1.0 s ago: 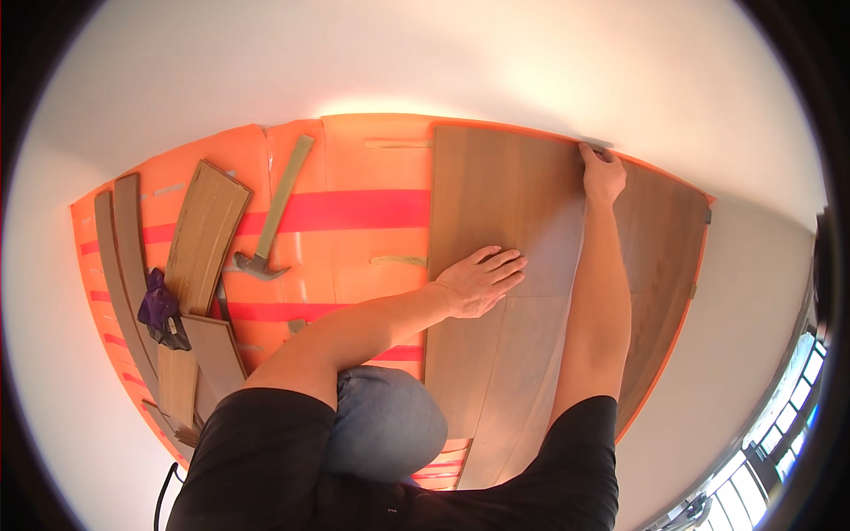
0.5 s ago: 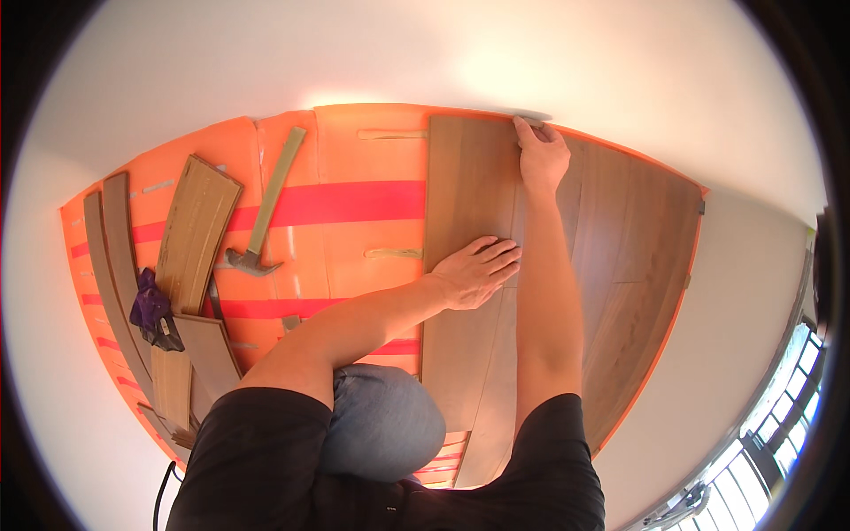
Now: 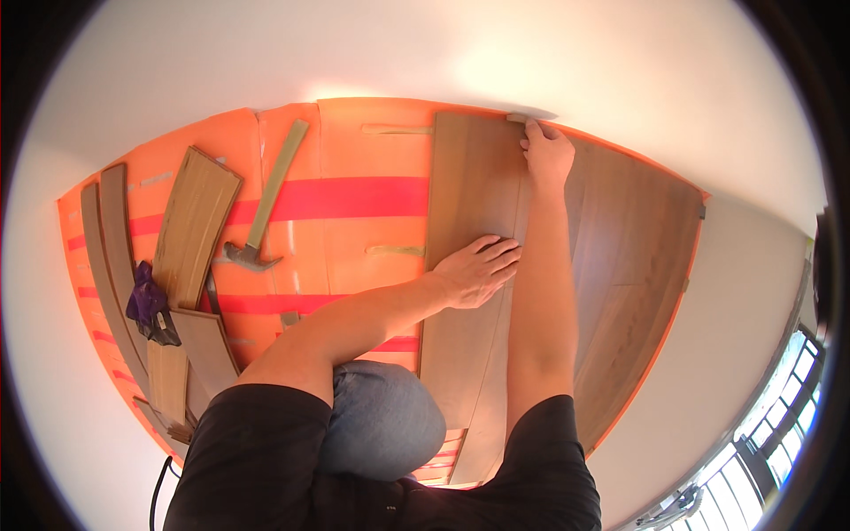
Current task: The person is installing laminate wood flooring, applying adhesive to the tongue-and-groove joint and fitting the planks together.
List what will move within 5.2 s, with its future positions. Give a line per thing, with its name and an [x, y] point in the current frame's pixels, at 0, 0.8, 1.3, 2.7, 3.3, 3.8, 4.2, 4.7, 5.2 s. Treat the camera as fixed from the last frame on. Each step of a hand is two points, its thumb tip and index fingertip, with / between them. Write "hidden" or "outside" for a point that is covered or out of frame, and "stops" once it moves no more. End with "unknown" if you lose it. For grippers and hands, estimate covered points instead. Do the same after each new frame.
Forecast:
left hand: [497, 285]/[514, 263] [490, 279]/[510, 261] [488, 282]/[509, 267] [479, 273]/[500, 276] [485, 279]/[503, 282] [481, 285]/[498, 286] [475, 287]/[489, 287] [486, 258]/[498, 258] [487, 245]/[501, 241]
right hand: [525, 119]/[528, 127] [499, 378]/[516, 360] [504, 352]/[517, 332] [494, 439]/[511, 424] [516, 332]/[532, 312] [495, 434]/[516, 421] [505, 345]/[522, 327] [413, 391]/[444, 383] [436, 386]/[455, 379]

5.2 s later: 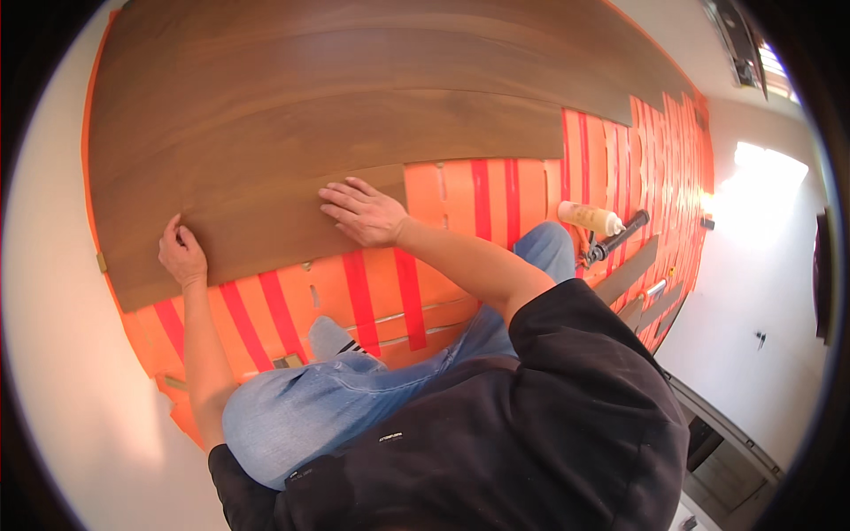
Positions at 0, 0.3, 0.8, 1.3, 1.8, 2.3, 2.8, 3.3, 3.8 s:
left hand: [183, 226]/[178, 214] [206, 234]/[201, 223] [217, 218]/[215, 210] [193, 189]/[193, 182] [198, 187]/[198, 180] [180, 133]/[180, 129] [181, 131]/[182, 128] [164, 143]/[170, 131] [165, 225]/[167, 218]
right hand: [339, 225]/[326, 204] [483, 163]/[480, 146] [482, 121]/[478, 109] [368, 99]/[352, 73] [250, 111]/[226, 101] [261, 100]/[235, 94] [221, 71]/[208, 54] [276, 146]/[265, 113] [274, 141]/[263, 108]

